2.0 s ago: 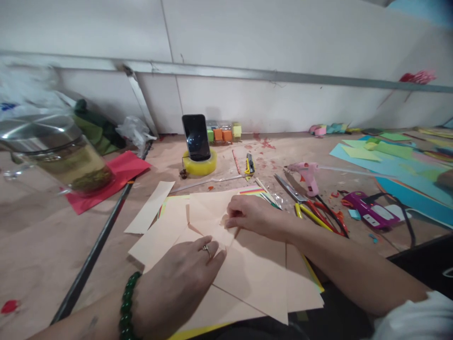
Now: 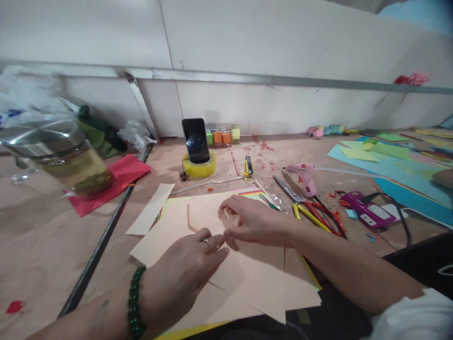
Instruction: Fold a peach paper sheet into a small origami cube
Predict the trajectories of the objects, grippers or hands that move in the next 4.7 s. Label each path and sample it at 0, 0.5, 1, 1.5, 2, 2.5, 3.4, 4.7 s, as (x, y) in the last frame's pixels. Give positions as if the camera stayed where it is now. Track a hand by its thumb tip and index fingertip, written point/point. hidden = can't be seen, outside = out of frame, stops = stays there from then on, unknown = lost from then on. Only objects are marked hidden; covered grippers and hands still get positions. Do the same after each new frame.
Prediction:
peach origami paper: (214, 226) (216, 225) (216, 225) (217, 226) (216, 224) (212, 217) (215, 205) (212, 227)
left hand: (215, 261)/(224, 267) (217, 261)/(226, 264) (217, 262)/(225, 266) (217, 261)/(223, 268) (217, 261)/(220, 270) (218, 254)/(220, 253) (197, 222)/(206, 219) unknown
right hand: (229, 228)/(223, 216) (242, 217)/(231, 204) (236, 238)/(239, 237) (243, 229)/(244, 233) (250, 216)/(243, 213) (240, 224)/(238, 225) unknown

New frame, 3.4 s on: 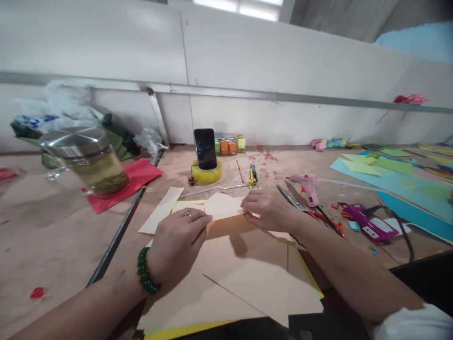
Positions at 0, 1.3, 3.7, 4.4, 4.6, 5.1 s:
peach origami paper: (223, 209) (218, 230) stops

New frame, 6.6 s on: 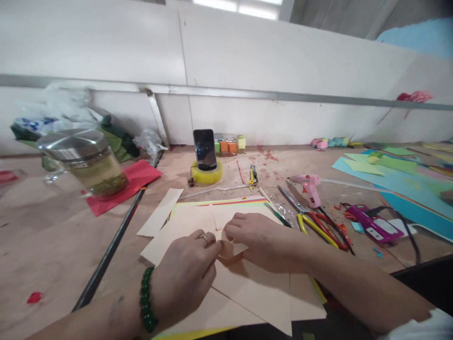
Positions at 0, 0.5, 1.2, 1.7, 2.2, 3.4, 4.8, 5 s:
left hand: (210, 258)/(216, 264) (208, 265)/(216, 270) (210, 271)/(208, 283) (206, 274)/(209, 285) (205, 278)/(210, 288) (201, 285)/(222, 281) (201, 283)/(217, 285) (200, 285)/(215, 288)
right hand: (240, 250)/(234, 249) (240, 246)/(233, 251) (226, 236)/(231, 235) (226, 235)/(230, 235) (226, 234)/(230, 235) (232, 247)/(229, 227) (235, 240)/(236, 216) (244, 228)/(240, 206)

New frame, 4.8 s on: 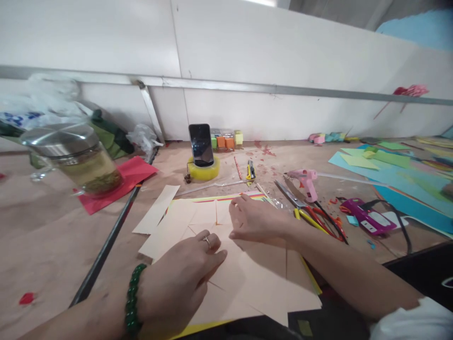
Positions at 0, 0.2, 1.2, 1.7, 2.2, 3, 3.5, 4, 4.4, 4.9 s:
peach origami paper: (217, 228) (217, 227) (216, 226) (216, 228) (213, 217) (204, 213) (205, 213) (217, 205) (212, 207) (212, 210)
left hand: (198, 279)/(214, 280) (197, 281)/(213, 284) (204, 261)/(208, 273) (206, 234)/(201, 221) (206, 209)/(201, 192) (210, 219)/(212, 225) (211, 219)/(217, 205) (204, 227)/(211, 198) (210, 217)/(205, 222) (208, 213)/(198, 189)
right hand: (232, 236)/(233, 212) (241, 223)/(238, 202) (240, 211)/(236, 205) (223, 221)/(222, 197) (222, 208)/(227, 211) (221, 219)/(217, 204) (231, 221)/(215, 195) (225, 218)/(214, 214) (223, 214)/(227, 218) (223, 211)/(223, 205)

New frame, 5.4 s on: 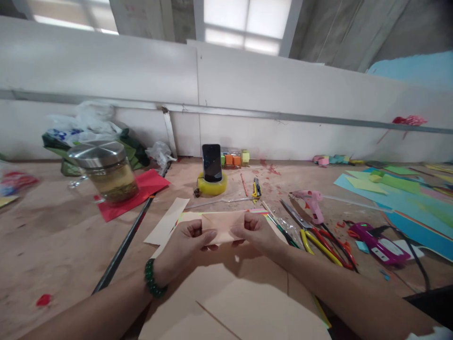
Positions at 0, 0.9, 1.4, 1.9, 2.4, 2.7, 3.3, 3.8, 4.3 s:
peach origami paper: (222, 228) (223, 231) (223, 227) (224, 228) (223, 229) (223, 228) (221, 229) (225, 236) (226, 242)
left hand: (224, 231)/(213, 241) (221, 231)/(222, 236) (220, 228)/(218, 238) (219, 229)/(216, 239) (213, 227)/(212, 236) (209, 224)/(213, 238) (210, 221)/(212, 235) (221, 232)/(213, 244) (229, 246)/(227, 259)
right hand: (231, 229)/(231, 229) (234, 231)/(226, 229) (233, 230)/(230, 228) (234, 231)/(226, 227) (233, 232)/(225, 230) (237, 232)/(227, 230) (236, 235)/(224, 236) (238, 246)/(225, 240) (227, 253)/(225, 260)

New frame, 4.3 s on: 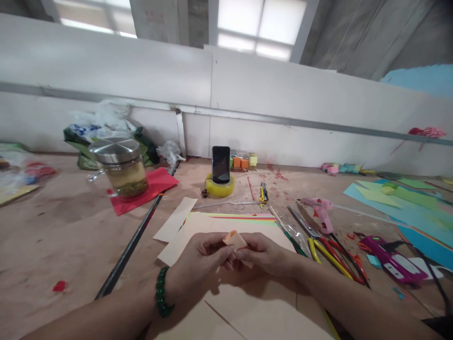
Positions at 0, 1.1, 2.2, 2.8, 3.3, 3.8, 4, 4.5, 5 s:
peach origami paper: (236, 245) (235, 252) (233, 258) (233, 253) (236, 240) (233, 242) (234, 242) (235, 241) (237, 247)
left hand: (240, 248)/(236, 261) (233, 242)/(222, 272) (231, 257)/(222, 278) (237, 254)/(227, 269) (236, 251)/(237, 257) (237, 245)/(232, 262) (236, 246)/(232, 262) (236, 247)/(236, 263) (233, 247)/(241, 255)
right hand: (237, 255)/(233, 263) (239, 261)/(249, 264) (234, 258)/(249, 269) (234, 255)/(248, 266) (237, 241)/(242, 256) (235, 244)/(239, 259) (235, 244)/(238, 258) (237, 243)/(238, 258) (239, 248)/(233, 255)

